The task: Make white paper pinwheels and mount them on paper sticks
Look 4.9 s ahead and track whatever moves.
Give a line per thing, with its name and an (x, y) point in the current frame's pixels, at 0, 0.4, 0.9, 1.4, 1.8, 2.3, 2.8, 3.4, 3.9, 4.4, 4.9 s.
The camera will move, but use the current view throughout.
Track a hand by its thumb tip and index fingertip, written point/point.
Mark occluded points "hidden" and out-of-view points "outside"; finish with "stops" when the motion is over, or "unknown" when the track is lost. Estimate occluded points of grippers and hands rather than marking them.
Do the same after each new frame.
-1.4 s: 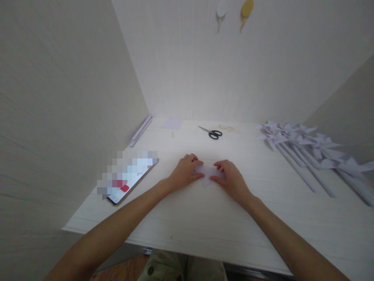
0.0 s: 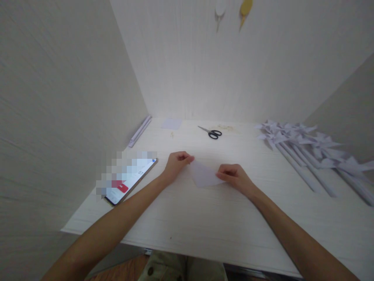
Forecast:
white square paper sheet: (203, 175) (215, 204) (199, 171) (199, 165) (205, 167) (210, 170) (210, 169) (210, 168) (208, 165) (222, 165) (218, 176)
left hand: (194, 158)/(190, 163) (211, 175)/(201, 178) (188, 151)/(183, 158) (185, 148)/(181, 156) (190, 151)/(186, 158) (195, 155)/(194, 161) (201, 164)/(202, 166) (199, 162)/(202, 165) (195, 155)/(198, 159) (203, 169)/(205, 175) (207, 182)/(204, 169)
right hand: (216, 175)/(221, 180) (210, 182)/(216, 187) (216, 172)/(223, 179) (218, 169)/(218, 168) (219, 172)/(217, 165) (220, 168)/(218, 172) (218, 166)/(216, 173) (219, 168)/(214, 172) (223, 165)/(224, 169) (233, 154)/(234, 159) (223, 162)/(225, 166)

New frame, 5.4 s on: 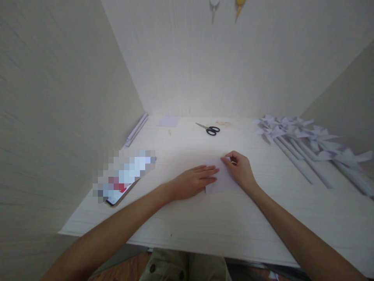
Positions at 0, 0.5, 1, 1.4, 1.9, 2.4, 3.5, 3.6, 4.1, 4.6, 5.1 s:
white square paper sheet: (220, 175) (217, 174) (217, 174) (217, 174) (217, 174) (221, 170) (208, 170) (208, 170) (204, 177) (209, 187) (209, 188)
left hand: (205, 185)/(219, 182) (207, 200)/(219, 179) (203, 192)/(210, 175) (201, 192)/(211, 180) (200, 194)/(212, 180) (200, 193)/(210, 179) (194, 166)/(190, 153) (195, 166)/(189, 152) (201, 174)/(202, 173) (195, 182)/(214, 168) (197, 182)/(213, 169)
right hand: (222, 157)/(224, 161) (222, 163)/(212, 156) (224, 174)/(207, 162) (226, 171)/(212, 158) (225, 176)/(209, 165) (229, 161)/(226, 158) (225, 165)/(222, 158) (225, 164)/(222, 159) (219, 168)/(216, 164) (218, 163)/(216, 164) (218, 161)/(216, 165)

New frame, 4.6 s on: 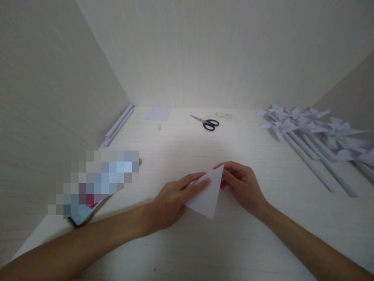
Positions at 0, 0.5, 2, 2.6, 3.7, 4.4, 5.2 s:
white square paper sheet: (206, 195) (207, 196) (208, 191) (207, 211) (202, 228) (200, 208) (211, 184)
left hand: (188, 194)/(212, 180) (190, 195)/(212, 181) (196, 195)/(208, 183) (206, 193)/(212, 185) (214, 195)/(210, 204) (205, 189)/(205, 194) (204, 184)/(200, 187)
right hand: (218, 170)/(215, 171) (217, 168)/(214, 172) (220, 169)/(219, 169) (218, 178)/(222, 185) (218, 171)/(217, 186) (214, 179)/(223, 187) (228, 166)/(233, 176)

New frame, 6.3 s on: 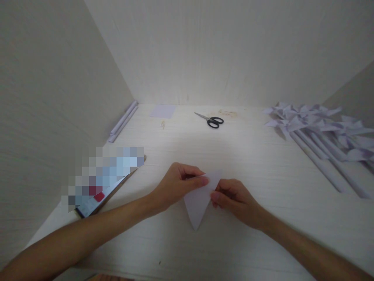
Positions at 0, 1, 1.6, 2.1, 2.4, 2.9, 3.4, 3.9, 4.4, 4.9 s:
white square paper sheet: (198, 199) (202, 214) (204, 218) (203, 219) (203, 222) (207, 223) (205, 209) (203, 212) (195, 198) (188, 175)
left hand: (211, 181)/(211, 186) (213, 185)/(209, 188) (215, 186)/(211, 191) (215, 188)/(210, 192) (214, 189)/(208, 192) (218, 196)/(208, 201) (210, 183)/(199, 189) (210, 177)/(210, 177) (196, 161)/(193, 168) (180, 146)/(181, 152)
right hand: (211, 193)/(217, 204) (213, 181)/(216, 179) (211, 185)/(214, 184) (212, 184)/(215, 186) (212, 184)/(216, 188) (213, 184)/(218, 190) (205, 186)/(209, 190) (205, 190)/(209, 196) (203, 196)/(210, 206) (209, 182)/(212, 190)

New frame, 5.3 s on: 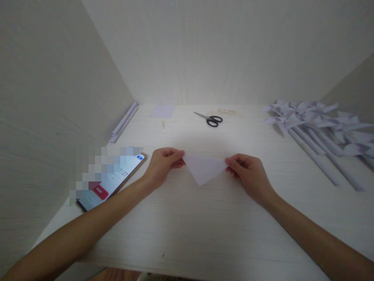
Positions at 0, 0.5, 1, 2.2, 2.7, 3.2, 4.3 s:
white square paper sheet: (203, 168) (207, 179) (206, 178) stops
left hand: (186, 151)/(184, 156) (183, 169)/(181, 177) (182, 169)/(180, 174) (190, 185)/(193, 170) (189, 186)/(195, 171) (187, 185)/(196, 170) (186, 185)/(195, 170)
right hand: (224, 159)/(226, 168) (224, 166)/(230, 173) (228, 167)/(228, 170) (232, 183)/(219, 172) (233, 185)/(219, 171) (230, 184)/(220, 172) (219, 191)/(216, 177)

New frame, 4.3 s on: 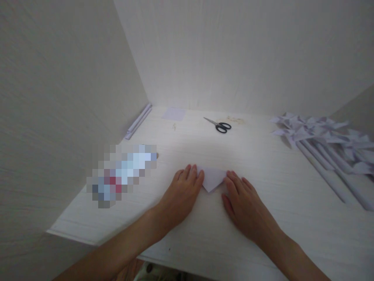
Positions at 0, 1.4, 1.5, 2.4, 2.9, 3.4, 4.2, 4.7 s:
white square paper sheet: (212, 178) (210, 174) (210, 175) (209, 178) (209, 177) (209, 172) stops
left hand: (193, 185)/(202, 172) (202, 185)/(210, 171) (203, 183)/(211, 170) (201, 180)/(206, 166) (189, 179)/(194, 166) (187, 172)/(195, 158) (198, 161)/(195, 151) (201, 165)/(194, 159)
right hand: (225, 194)/(222, 181) (222, 197)/(209, 178) (222, 197)/(209, 179) (223, 197)/(210, 182) (225, 195)/(222, 185) (224, 177)/(228, 169) (214, 171)/(218, 161) (211, 176)/(214, 165)

